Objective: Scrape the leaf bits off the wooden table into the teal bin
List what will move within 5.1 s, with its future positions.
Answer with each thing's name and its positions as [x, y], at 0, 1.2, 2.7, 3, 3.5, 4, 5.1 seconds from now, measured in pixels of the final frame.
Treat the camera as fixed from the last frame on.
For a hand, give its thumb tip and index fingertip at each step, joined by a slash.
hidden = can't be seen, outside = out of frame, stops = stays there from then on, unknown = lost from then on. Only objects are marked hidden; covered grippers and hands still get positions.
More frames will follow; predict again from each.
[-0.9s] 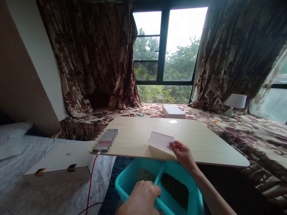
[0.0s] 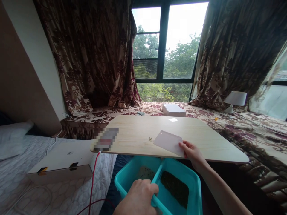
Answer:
translucent plastic scraper card: [169, 143] [163, 136] [161, 135] [159, 136] [157, 133] [163, 138] [162, 137]
teal two-compartment bin: [157, 184] [152, 182] stops
left hand: [157, 212]/[152, 204] [152, 212]/[149, 202] [153, 213]/[149, 202] [152, 213]/[149, 201] [152, 213]/[148, 200] [152, 213]/[149, 202] [152, 209]/[148, 200]
right hand: [178, 141]/[176, 143] [172, 139]/[169, 140] [169, 137]/[167, 139] [168, 137]/[166, 139] [165, 134]/[164, 137] [171, 139]/[169, 142] [170, 138]/[168, 140]

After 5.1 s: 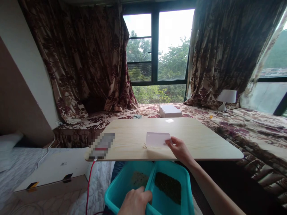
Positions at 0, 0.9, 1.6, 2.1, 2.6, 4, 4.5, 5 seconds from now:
translucent plastic scraper card: [158, 140] [159, 140] [160, 140] [158, 134] [158, 137] [160, 141] stops
teal two-compartment bin: [149, 187] [150, 187] [149, 187] [149, 186] [149, 186] [146, 182] stops
left hand: outside/[148, 207] outside/[148, 208] [154, 214]/[148, 207] [152, 212]/[149, 207] [152, 210]/[148, 207] [145, 200]/[146, 201] [143, 200]/[144, 203] [146, 202]/[144, 203]

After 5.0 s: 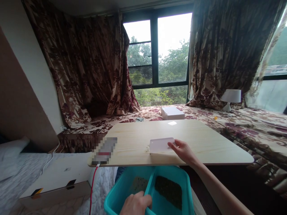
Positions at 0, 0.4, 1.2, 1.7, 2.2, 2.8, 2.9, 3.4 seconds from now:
left hand: [151, 212]/[148, 212] outside/[142, 211] [153, 214]/[151, 212] [150, 212]/[149, 214] [151, 210]/[150, 214] [153, 213]/[150, 214] stops

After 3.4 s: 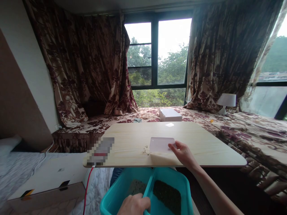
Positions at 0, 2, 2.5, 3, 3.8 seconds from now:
translucent plastic scraper card: [162, 145] [161, 147] [160, 148] [165, 156] [161, 145]
right hand: [169, 143]/[169, 148] [167, 143]/[169, 150] [166, 144]/[170, 151] [170, 148]/[172, 154] [169, 145]/[168, 148]

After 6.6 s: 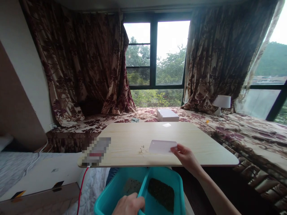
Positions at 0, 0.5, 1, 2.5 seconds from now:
translucent plastic scraper card: [163, 147] [159, 149] [157, 151] [157, 157]
teal two-compartment bin: [141, 191] [142, 195] [155, 197] [153, 190]
left hand: [141, 213]/outside outside outside [151, 214]/[151, 213]
right hand: [170, 147]/[170, 150] [167, 149]/[166, 152] [164, 152]/[163, 155] [166, 158]/[166, 162]

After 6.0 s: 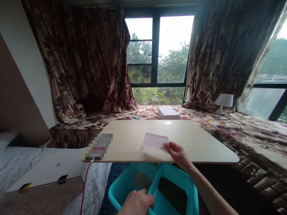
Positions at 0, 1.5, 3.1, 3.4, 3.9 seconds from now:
translucent plastic scraper card: [156, 143] [155, 143] [157, 150] [156, 147] [153, 148]
teal two-compartment bin: [153, 189] [153, 189] [154, 183] stops
left hand: [150, 214]/[149, 212] outside/[149, 212] [154, 206]/[151, 205] [155, 207]/[153, 206] [151, 207]/[152, 205]
right hand: [164, 144]/[162, 146] [162, 145]/[161, 147] [165, 152]/[162, 151] [163, 152]/[162, 153] [159, 149]/[158, 151]

